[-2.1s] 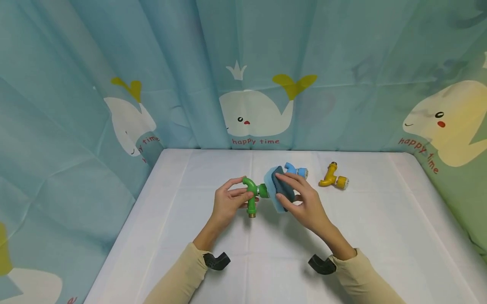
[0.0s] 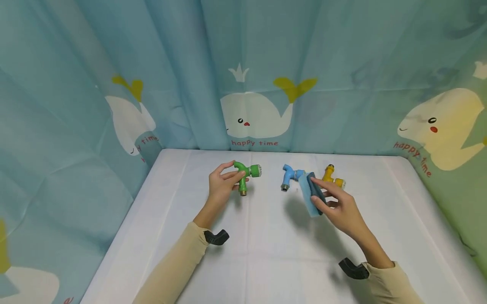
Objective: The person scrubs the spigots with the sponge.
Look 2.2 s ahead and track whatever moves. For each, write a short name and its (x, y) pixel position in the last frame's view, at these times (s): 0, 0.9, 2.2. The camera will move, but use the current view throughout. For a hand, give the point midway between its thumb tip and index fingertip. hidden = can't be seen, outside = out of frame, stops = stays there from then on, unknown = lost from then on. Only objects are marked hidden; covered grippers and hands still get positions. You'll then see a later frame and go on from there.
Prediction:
green spigot: (245, 175) (255, 165) (255, 168)
blue sponge with dark grip: (312, 194) (361, 198) (372, 178)
left hand: (240, 167) (252, 158) (239, 170)
right hand: (313, 190) (363, 191) (369, 169)

